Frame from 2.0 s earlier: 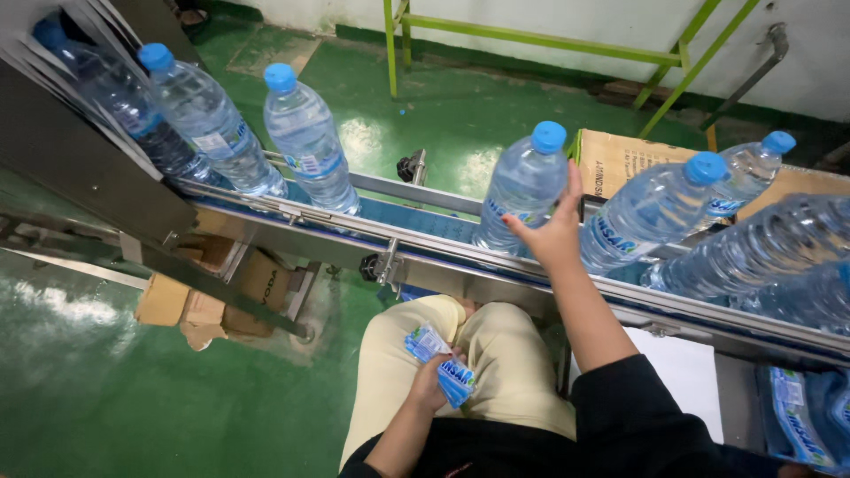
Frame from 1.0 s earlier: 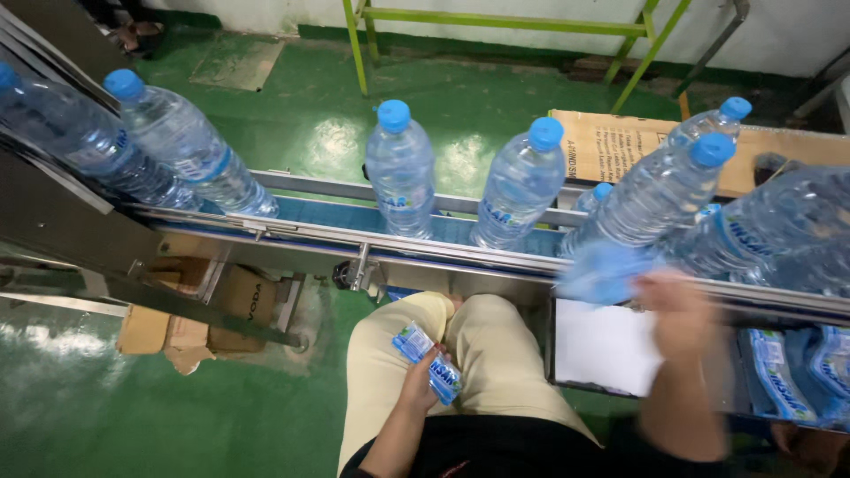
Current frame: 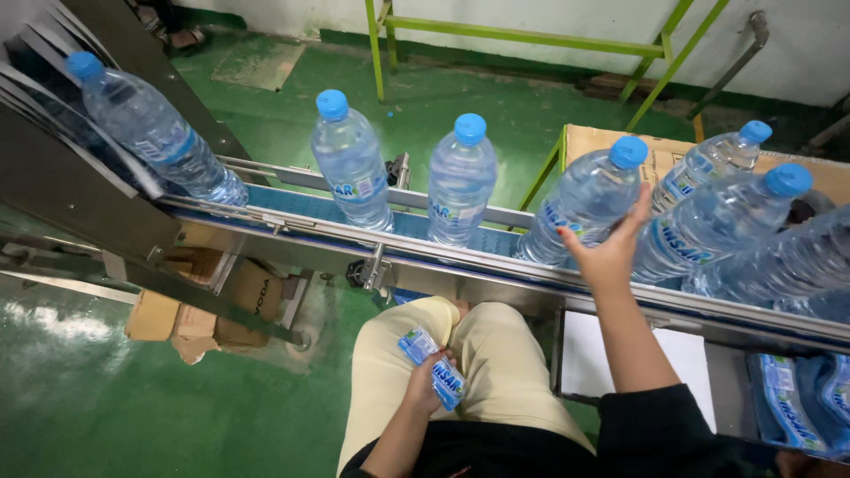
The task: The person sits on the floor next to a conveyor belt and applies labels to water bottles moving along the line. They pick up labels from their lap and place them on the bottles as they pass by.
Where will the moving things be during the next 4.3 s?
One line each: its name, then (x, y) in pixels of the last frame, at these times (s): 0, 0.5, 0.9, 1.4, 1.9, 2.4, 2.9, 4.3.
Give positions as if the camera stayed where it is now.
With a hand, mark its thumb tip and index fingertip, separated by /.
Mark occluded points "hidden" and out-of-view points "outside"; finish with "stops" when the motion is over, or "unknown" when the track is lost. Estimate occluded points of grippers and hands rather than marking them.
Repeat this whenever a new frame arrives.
stack of blue bottle labels: (433, 366) (434, 365) (436, 367) (432, 366) (434, 365) (439, 365) (437, 365) (417, 216)
blue sleeve label: (571, 223) (241, 155) stops
blue sleeve label: hidden hidden (468, 362) (795, 184) (636, 228) (576, 228) (576, 228) (465, 216)
blue sleeve label: hidden hidden hidden hidden hidden hidden (464, 372) (749, 204)
left hand: (443, 353)/(444, 348) (452, 356)/(450, 351) (451, 357)/(454, 356) (442, 350)/(442, 348) (442, 349)/(443, 348) (454, 356)/(456, 354) (451, 357)/(450, 356) (463, 213)/(424, 193)
right hand: (561, 228)/(650, 185) (452, 370)/(461, 345) (482, 352)/(480, 356) (770, 200)/(784, 205) (624, 227)/(736, 195) (478, 353)/(495, 331) (469, 369)/(471, 367) (734, 198)/(767, 208)

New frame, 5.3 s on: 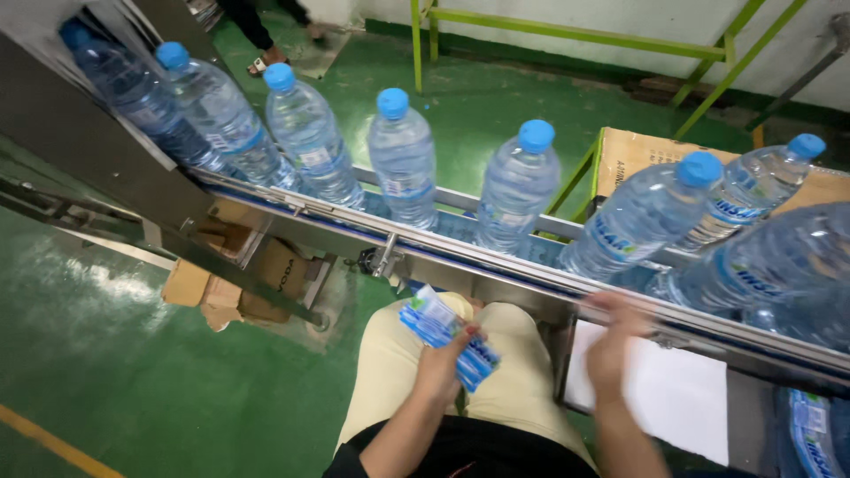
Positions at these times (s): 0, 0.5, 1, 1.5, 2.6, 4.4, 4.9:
stack of blue bottle labels: (449, 337) (472, 354) (468, 353) (462, 354) stops
blue sleeve label: hidden (506, 372) (575, 339) outside (343, 148) stops
left hand: (473, 330)/(466, 324) (497, 346)/(487, 339) (481, 342)/(483, 333) (472, 340)/(474, 336) (491, 351)/(487, 344) (478, 341)/(478, 336) (476, 340)/(474, 333)
right hand: (629, 318)/(595, 301) (514, 367)/(515, 365) (597, 340)/(596, 343) outside (494, 378)/(513, 347) unknown

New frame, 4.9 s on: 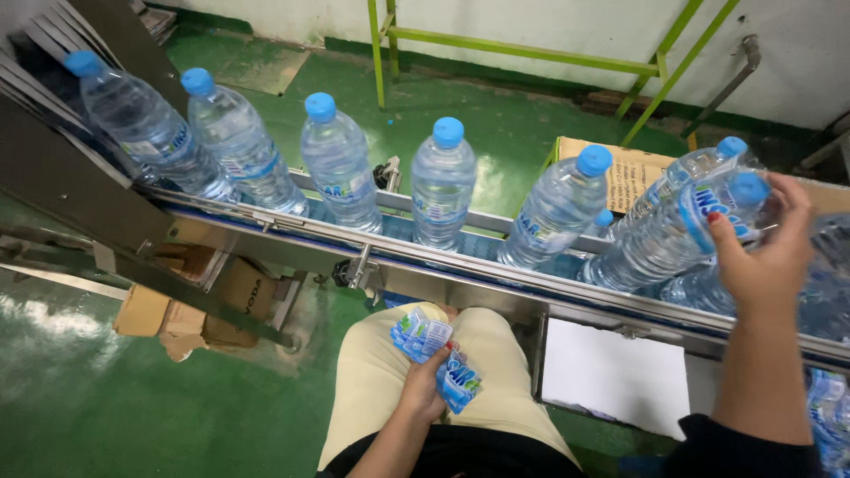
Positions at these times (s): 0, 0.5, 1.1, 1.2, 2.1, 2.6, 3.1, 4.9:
blue sleeve label: (711, 212) (642, 220) (576, 224) (566, 224) (174, 109) stops
blue sleeve label: hidden hidden hidden hidden (482, 370) (507, 357) (828, 198) (501, 211)
right hand: (716, 220)/(768, 177) (641, 227)/(724, 175) (559, 226)/(665, 180) (551, 233)/(652, 188) (492, 361)/(491, 362) (526, 353)/(526, 353) (828, 225)/(815, 225) (849, 308)/(837, 310)

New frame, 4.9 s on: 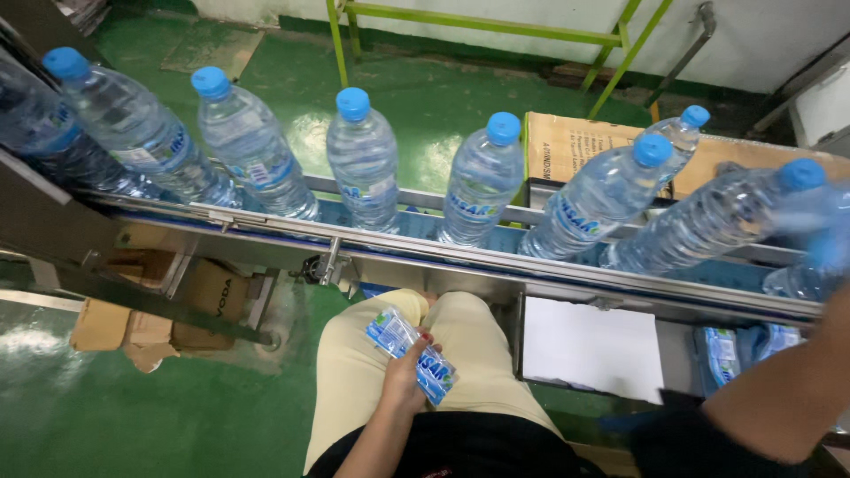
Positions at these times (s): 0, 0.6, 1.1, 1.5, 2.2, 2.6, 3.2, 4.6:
blue sleeve label: (817, 219) (698, 202) (627, 211) (257, 133) stops
left hand: (429, 337)/(423, 329) (432, 337)/(427, 327) (431, 338)/(427, 329) (417, 349)/(422, 340) stops
right hand: (798, 265)/(788, 268) (682, 202)/(760, 159) (612, 218)/(705, 189) (503, 312)/(490, 304) (410, 360)/(407, 340) stops

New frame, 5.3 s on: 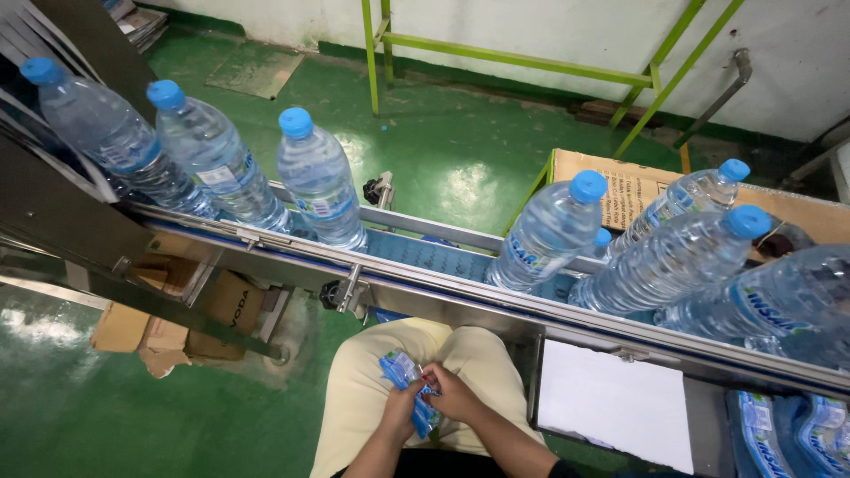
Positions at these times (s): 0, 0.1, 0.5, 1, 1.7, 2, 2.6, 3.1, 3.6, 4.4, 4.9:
blue sleeve label: hidden hidden hidden (431, 384) (513, 276) (446, 286) (386, 265) stops
blue sleeve label: hidden hidden hidden hidden hidden hidden hidden (442, 390) (779, 297) (523, 288) (502, 274)
left hand: (426, 380)/(424, 377) (425, 380)/(424, 376) (422, 376)/(421, 372) (416, 371)/(416, 366) (415, 368)/(417, 365) (416, 368)/(418, 365) (425, 373)/(427, 368) (431, 381)/(432, 379) (421, 378)/(423, 369) (421, 377)/(425, 368) (418, 371)/(415, 355)
right hand: (422, 396)/(421, 378) (423, 396)/(420, 379) (421, 392)/(425, 376) (440, 379)/(441, 373) (557, 218)/(584, 219) (486, 236)/(562, 173) (423, 376)/(450, 338) (458, 381)/(457, 374) (731, 255)/(733, 261) (538, 243)/(626, 198) (483, 249)/(561, 191)

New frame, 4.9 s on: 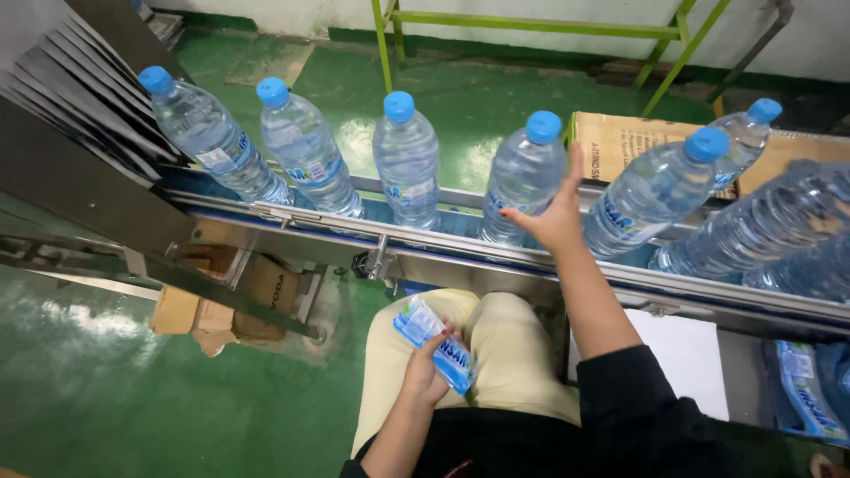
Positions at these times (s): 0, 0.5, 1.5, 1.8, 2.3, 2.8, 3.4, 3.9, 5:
stack of blue bottle labels: (434, 344) (442, 341) (453, 352) (451, 352) (456, 349) (463, 353) (452, 355) (452, 354) (461, 360)
blue sleeve label: (515, 208) (346, 162) stops
blue sleeve label: hidden hidden (712, 177) (640, 200) (544, 199) stops
blue sleeve label: hidden hidden hidden hidden hidden (493, 365) outside (684, 205) (563, 220)
left hand: (447, 335)/(443, 321) (466, 330)/(455, 323) (466, 340)/(462, 329) (465, 340)/(461, 330) (472, 338)/(472, 331) (482, 345)/(476, 340) (464, 345)/(463, 335) (466, 344)/(463, 334) (479, 350)/(473, 340)
right hand: (502, 211)/(578, 146) (476, 351)/(484, 327) (665, 179)/(712, 158) (591, 198)/(687, 148) (556, 289)/(601, 258) (500, 356)/(497, 352) outside (669, 203)/(783, 155) (539, 314)/(545, 297)

